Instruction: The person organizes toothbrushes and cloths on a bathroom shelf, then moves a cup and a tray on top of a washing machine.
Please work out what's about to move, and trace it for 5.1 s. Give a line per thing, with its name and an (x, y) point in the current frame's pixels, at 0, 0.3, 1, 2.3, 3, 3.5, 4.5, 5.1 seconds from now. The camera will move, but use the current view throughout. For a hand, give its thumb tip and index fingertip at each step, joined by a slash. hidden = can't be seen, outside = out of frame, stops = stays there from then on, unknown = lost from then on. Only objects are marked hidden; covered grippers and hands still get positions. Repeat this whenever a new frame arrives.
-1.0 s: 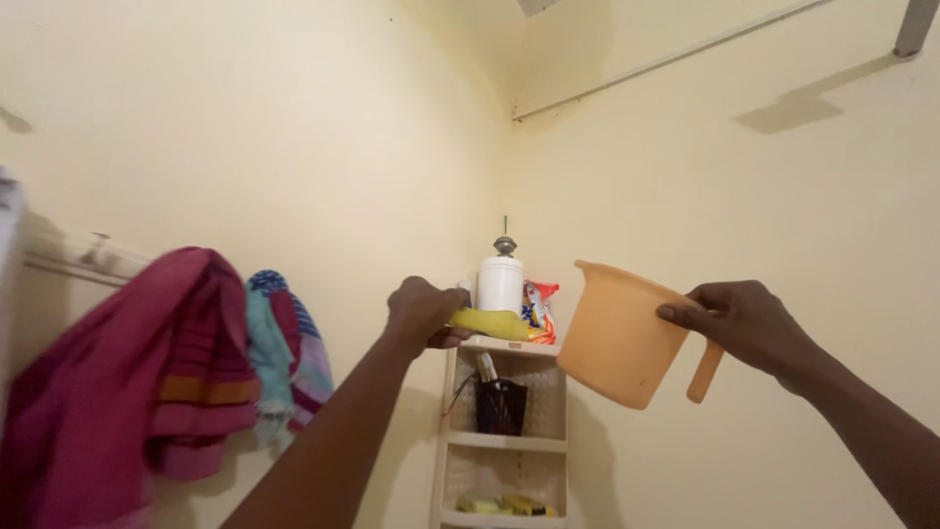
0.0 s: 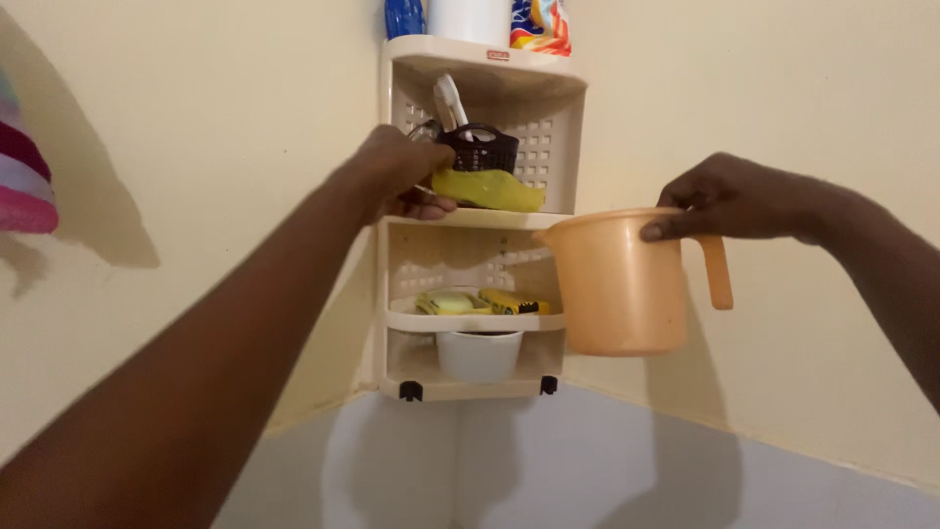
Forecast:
orange plastic mug: (621, 282) (600, 380) (610, 341) (613, 251) (566, 133) (567, 145) (565, 141) (624, 67)
translucent yellow soap dish: (488, 190) (476, 215) (446, 205) (403, 125) (406, 115) (406, 120) (411, 104) (420, 89)
left hand: (446, 160)/(436, 176) (433, 190)/(428, 208) (399, 178)/(403, 198) (345, 93)/(354, 120) (349, 86)/(360, 111) (349, 86)/(362, 113) (362, 75)/(371, 101) (367, 57)/(378, 86)
right hand: (643, 238)/(684, 247) (631, 330)/(620, 316) (686, 277)/(670, 294) (631, 193)/(629, 196) (580, 93)/(565, 94) (581, 96)/(572, 95) (590, 84)/(590, 85) (676, 17)/(673, 3)

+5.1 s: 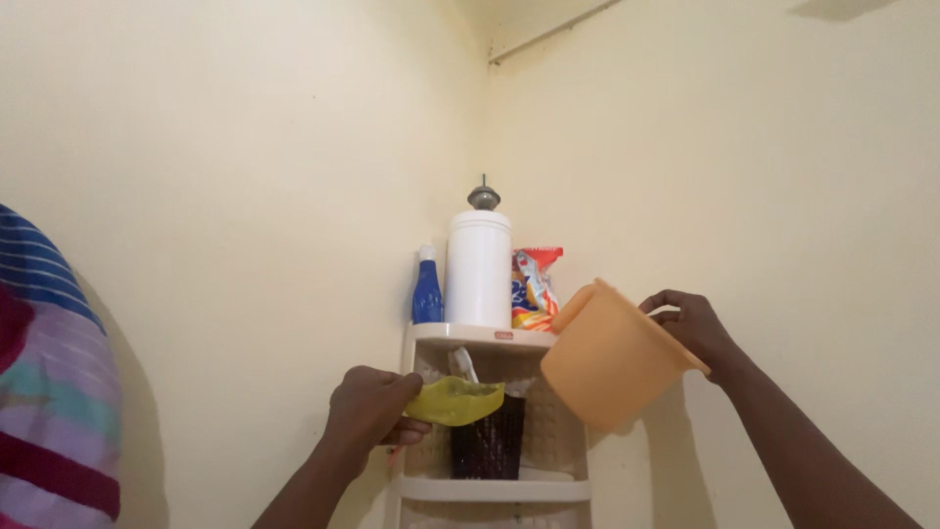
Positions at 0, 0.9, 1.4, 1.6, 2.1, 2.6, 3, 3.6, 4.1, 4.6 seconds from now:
orange plastic mug: (614, 357) (579, 377) (570, 383) (566, 385) (566, 391) (565, 408) stops
translucent yellow soap dish: (454, 401) (466, 410) (474, 452) (475, 456) (477, 462) (473, 482) outside outside outside outside
left hand: (413, 382)/(418, 396) (428, 388)/(433, 405) (441, 423)/(442, 443) (443, 428)/(444, 447) (443, 435)/(443, 454) (430, 468)/(428, 488) (412, 523)/outside outside outside outside
right hand: (647, 329)/(642, 318) (613, 346)/(600, 323) (611, 359)/(611, 335) (611, 365)/(612, 334) (616, 383)/(627, 348) (579, 382)/(585, 356) outside/(478, 528) outside outside outside

